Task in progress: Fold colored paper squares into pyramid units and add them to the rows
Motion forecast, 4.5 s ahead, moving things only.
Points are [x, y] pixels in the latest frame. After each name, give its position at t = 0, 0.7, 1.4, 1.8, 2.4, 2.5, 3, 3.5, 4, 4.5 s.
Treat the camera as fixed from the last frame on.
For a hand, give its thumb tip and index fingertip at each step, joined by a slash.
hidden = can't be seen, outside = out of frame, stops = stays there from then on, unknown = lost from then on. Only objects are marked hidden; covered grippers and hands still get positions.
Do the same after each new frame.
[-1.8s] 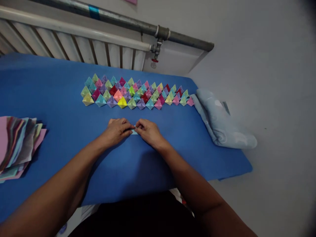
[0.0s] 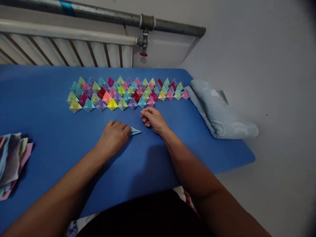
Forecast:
light blue folded paper: [134, 132] [121, 121] [123, 121] [120, 121] [126, 124] [128, 122] [129, 123] [129, 125] [126, 135] [127, 140]
left hand: [128, 131]/[128, 133] [117, 121]/[119, 120] [118, 122]/[121, 117] [123, 122]/[119, 113] [129, 126]/[125, 125] [130, 127]/[126, 132] [132, 129]/[122, 136] [131, 132]/[123, 137] [122, 142]/[115, 145] [124, 137]/[127, 138]
right hand: [140, 111]/[142, 112] [123, 124]/[125, 121] [129, 120]/[125, 118] [127, 123]/[126, 123] [128, 117]/[129, 120] [129, 115]/[130, 119] [130, 116]/[131, 120] [131, 117]/[131, 122] [126, 125]/[128, 129] [126, 130]/[126, 131]

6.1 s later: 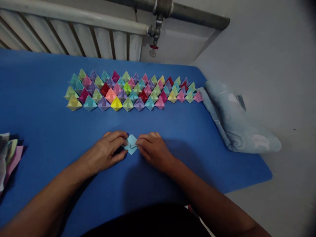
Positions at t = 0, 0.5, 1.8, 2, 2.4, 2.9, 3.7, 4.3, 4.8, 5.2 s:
left hand: [126, 149]/[127, 145] [127, 146]/[128, 145] [126, 144]/[124, 144] [127, 144]/[126, 144] [127, 145]/[130, 143] [126, 145]/[134, 140] [130, 144]/[133, 141] [131, 138]/[132, 139] [130, 137]/[130, 136] [129, 139]/[134, 138]

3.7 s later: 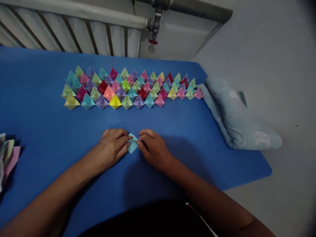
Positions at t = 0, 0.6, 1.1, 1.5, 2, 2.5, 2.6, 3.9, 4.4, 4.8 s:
light blue folded paper: [132, 143] [132, 144] [132, 143] [132, 144] [131, 143] [129, 144] [129, 142] [130, 146] [139, 142] [137, 146]
left hand: [129, 143]/[133, 139] [131, 136]/[131, 137] [130, 136]/[129, 134] [129, 138]/[133, 137] [125, 138]/[131, 136] [123, 138]/[130, 134] [122, 138]/[130, 134] [124, 143]/[127, 140] [136, 150]/[130, 145] [134, 152]/[131, 147]
right hand: [138, 140]/[136, 143] [137, 138]/[138, 141] [137, 138]/[138, 141] [137, 139]/[140, 141] [136, 141]/[132, 140] [132, 150]/[128, 141] [131, 150]/[128, 142] [147, 141]/[143, 139] [136, 148]/[134, 142] [137, 148]/[135, 152]

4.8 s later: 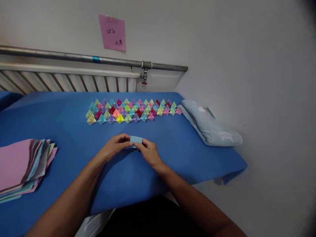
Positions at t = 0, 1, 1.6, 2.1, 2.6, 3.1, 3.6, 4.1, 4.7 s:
light blue folded paper: [136, 141] [133, 149] [133, 149] [134, 150] [135, 150] stops
left hand: [134, 143]/[132, 142] [128, 152]/[131, 151] [130, 152]/[134, 151] [131, 152]/[134, 154] [130, 152]/[135, 152] [132, 152]/[135, 151] [134, 146]/[136, 146] [133, 144]/[136, 139] [133, 144]/[136, 139]
right hand: [136, 142]/[135, 147] [136, 153]/[132, 149] [138, 153]/[134, 151] [138, 152]/[133, 152] [139, 152]/[135, 151] [139, 151]/[137, 151] [139, 148]/[139, 150] stops

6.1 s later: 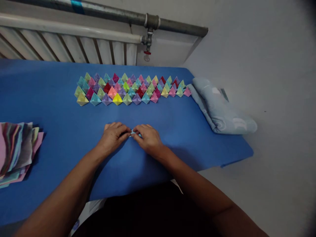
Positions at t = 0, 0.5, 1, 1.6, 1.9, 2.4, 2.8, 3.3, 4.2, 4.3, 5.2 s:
light blue folded paper: [133, 134] [134, 134] [136, 134] [136, 134] [137, 133] [137, 129] [139, 128] [137, 127] [135, 129] [135, 129] [138, 132]
left hand: [129, 132]/[131, 133] [129, 132]/[134, 131] [130, 133]/[136, 130] [132, 135]/[136, 130] [132, 133]/[136, 131] [131, 128]/[134, 129] [134, 129]/[137, 131] [133, 128]/[135, 127] [134, 129]/[134, 126] [134, 128]/[134, 124] [141, 137]/[136, 135]
right hand: [132, 134]/[133, 133] [136, 134]/[134, 132] [142, 134]/[139, 130] [145, 134]/[140, 131] [146, 132]/[141, 130] [139, 130]/[139, 125] [138, 129]/[136, 123] [137, 130]/[137, 123] [139, 130]/[136, 129] [140, 130]/[135, 129] [139, 126]/[139, 130]

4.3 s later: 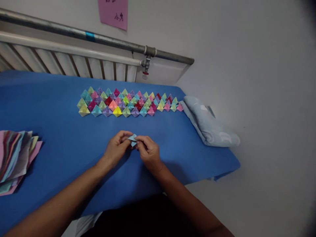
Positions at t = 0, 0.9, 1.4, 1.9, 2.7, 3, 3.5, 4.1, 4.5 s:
light blue folded paper: [133, 140] [136, 143] [138, 143] [133, 147] [132, 148] [131, 151] [132, 153] stops
left hand: [133, 139]/[132, 135] [139, 148]/[134, 146] [136, 147]/[132, 150] [138, 148]/[132, 152] [134, 146]/[128, 147] [130, 150]/[128, 150] [128, 156]/[131, 156] [128, 155]/[130, 156] [130, 154]/[128, 155]
right hand: [138, 141]/[133, 139] [138, 137]/[137, 141] [134, 138]/[137, 144] [133, 142]/[135, 145] [135, 154]/[131, 151] [133, 155]/[128, 153] [134, 158]/[131, 153] [134, 156]/[133, 156] [134, 154]/[134, 156]

